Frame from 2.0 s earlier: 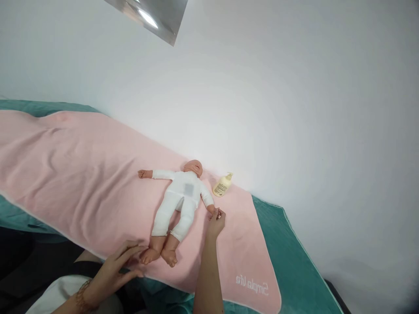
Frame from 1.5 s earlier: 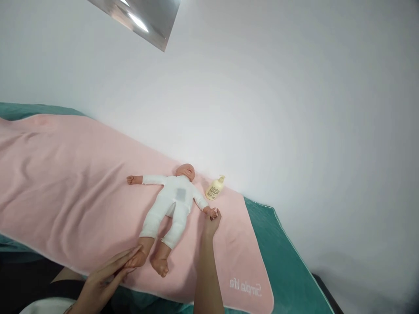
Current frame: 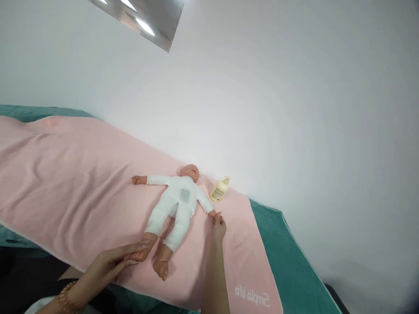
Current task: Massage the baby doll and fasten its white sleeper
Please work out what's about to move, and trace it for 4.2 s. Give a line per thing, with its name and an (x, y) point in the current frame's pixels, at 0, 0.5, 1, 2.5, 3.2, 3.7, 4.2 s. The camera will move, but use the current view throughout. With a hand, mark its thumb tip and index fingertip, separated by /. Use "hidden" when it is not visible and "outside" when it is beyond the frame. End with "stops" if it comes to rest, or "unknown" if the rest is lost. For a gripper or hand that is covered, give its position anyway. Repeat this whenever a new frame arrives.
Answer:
left hand: (135, 257)/(145, 246) (134, 251)/(144, 238) (169, 199)/(169, 192) (142, 240)/(150, 229) (174, 198)/(175, 193) (145, 250)/(152, 243) (133, 258)/(141, 248)
right hand: (219, 210)/(215, 216) (218, 206)/(215, 209) (186, 198)/(186, 191) unknown

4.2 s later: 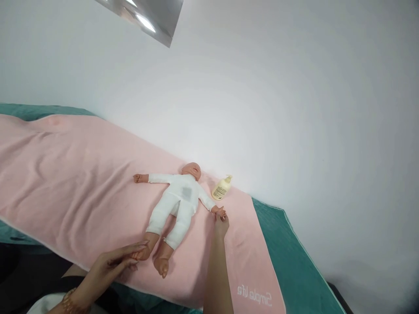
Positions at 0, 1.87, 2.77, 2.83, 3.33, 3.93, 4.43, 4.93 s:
left hand: (136, 256)/(144, 246) (139, 249)/(147, 240) (172, 198)/(174, 193) (169, 203)/(172, 197) (142, 251)/(151, 243) (150, 230)/(158, 222) (178, 194)/(179, 190) (155, 232)/(161, 224)
right hand: (220, 207)/(219, 208) (223, 206)/(222, 205) (198, 201)/(195, 195) (204, 201)/(204, 195) unknown

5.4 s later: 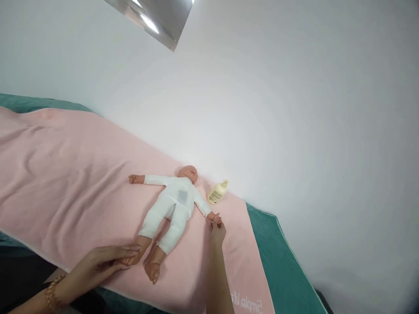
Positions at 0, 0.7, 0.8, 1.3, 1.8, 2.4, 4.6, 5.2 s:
baby doll in white sleeper: (177, 199) (177, 199) (177, 199) (177, 199) (177, 200) (175, 203) (173, 208) (175, 204)
left hand: (126, 261)/(135, 254) (171, 194)/(172, 190) (171, 196)/(172, 191) (130, 244)/(140, 232) (121, 264)/(132, 251) (117, 286)/(129, 271) (147, 171)/(144, 169) (172, 204)/(175, 204)
right hand: (216, 213)/(212, 220) (185, 201)/(182, 195) (187, 202)/(185, 196) (220, 213)/(217, 216) (199, 225)/(202, 223) (174, 231)/(185, 221) (156, 292)/(162, 268) (188, 218)/(190, 205)

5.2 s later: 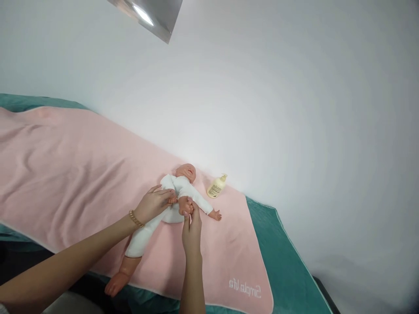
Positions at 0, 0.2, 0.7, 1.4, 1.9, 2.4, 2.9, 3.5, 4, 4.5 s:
right hand: (187, 211)/(189, 198) (190, 219)/(193, 205) (154, 288)/(159, 270) (185, 238)/(187, 222) (187, 223)/(190, 210) (164, 268)/(169, 252) (171, 269)/(178, 252) (191, 212)/(193, 201) (183, 247)/(188, 233) (158, 284)/(163, 265)

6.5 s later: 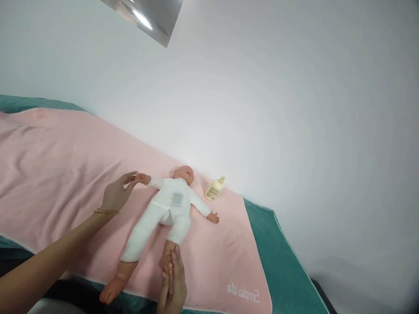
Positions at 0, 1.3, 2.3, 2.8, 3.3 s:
left hand: (137, 178)/(137, 172) (133, 188)/(126, 178) (172, 201)/(175, 200) (139, 176)/(139, 172) unknown
right hand: (168, 270)/(173, 251) (160, 288)/(164, 270) (183, 218)/(189, 205) (176, 260)/(183, 241) (157, 285)/(162, 266)

